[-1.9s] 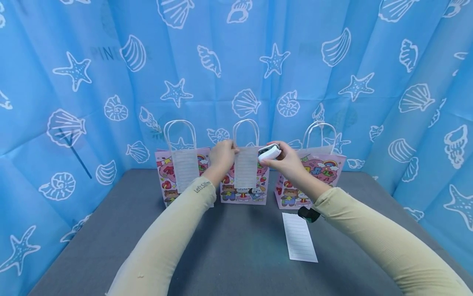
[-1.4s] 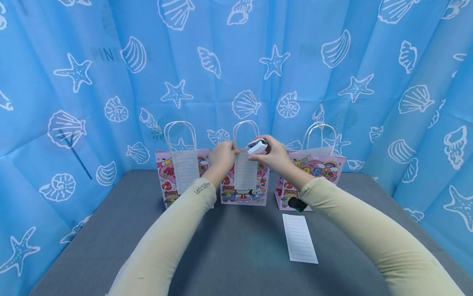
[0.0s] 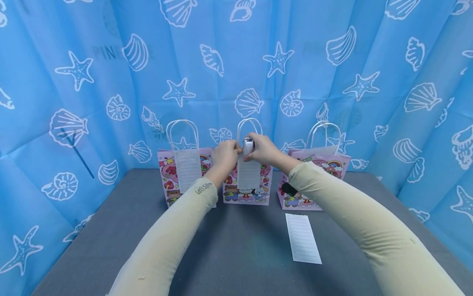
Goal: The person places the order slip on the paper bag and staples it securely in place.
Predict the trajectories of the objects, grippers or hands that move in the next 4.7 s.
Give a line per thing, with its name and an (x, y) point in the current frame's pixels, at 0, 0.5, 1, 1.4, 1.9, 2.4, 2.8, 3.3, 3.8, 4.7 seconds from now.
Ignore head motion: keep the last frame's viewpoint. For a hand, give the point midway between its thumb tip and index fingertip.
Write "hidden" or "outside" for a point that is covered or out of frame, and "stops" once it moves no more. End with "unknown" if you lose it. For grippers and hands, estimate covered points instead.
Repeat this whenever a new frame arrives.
white stapler: (248, 146) (248, 146) (267, 130) (285, 134) (301, 142) (325, 150) (338, 156) (350, 167) (360, 181) (360, 210)
left hand: (245, 150) (246, 150) (245, 149) (238, 143) (231, 151) (229, 162) (230, 170) (233, 177) (234, 183) (237, 195)
right hand: (249, 151) (248, 151) (265, 133) (285, 132) (300, 139) (321, 145) (336, 153) (351, 163) (364, 175) (368, 203)

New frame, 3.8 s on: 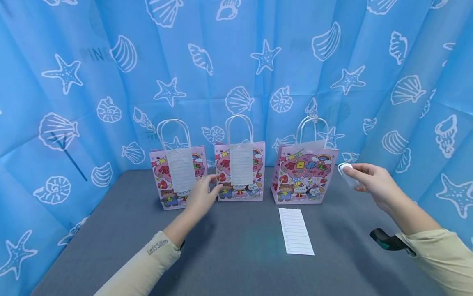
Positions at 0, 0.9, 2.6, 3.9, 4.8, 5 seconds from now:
white stapler: (347, 173) (349, 202) (352, 218) stops
left hand: (226, 180) (230, 192) (241, 210) (268, 224) (289, 229) (290, 231)
right hand: (351, 167) (357, 195) (359, 199) (311, 220) (305, 223) (305, 226)

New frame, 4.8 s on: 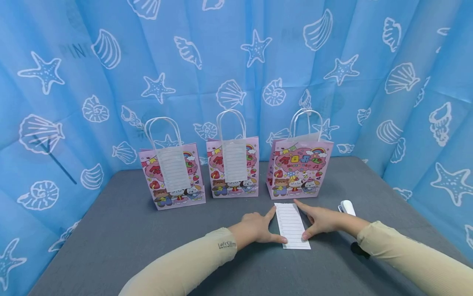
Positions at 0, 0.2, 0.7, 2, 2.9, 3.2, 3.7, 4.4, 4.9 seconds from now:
white lined order slip: (292, 225) (292, 225) (290, 226) (303, 193) (305, 167) stops
left hand: (285, 224) (286, 226) (283, 225) (291, 188) (295, 137) (302, 147) stops
right hand: (301, 218) (301, 221) (298, 224) (317, 177) (320, 153) (321, 153) (323, 140) (326, 140) (353, 157)

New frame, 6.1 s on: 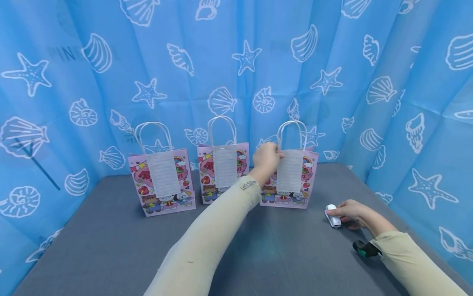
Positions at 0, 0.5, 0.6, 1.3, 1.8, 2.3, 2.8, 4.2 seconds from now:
white stapler: (333, 216) (331, 213) (333, 210) (336, 187) (337, 167) (312, 155) (293, 151) (294, 147)
right hand: (337, 212) (334, 212) (334, 209) (333, 186) (333, 164) (310, 155) (292, 153) (294, 149)

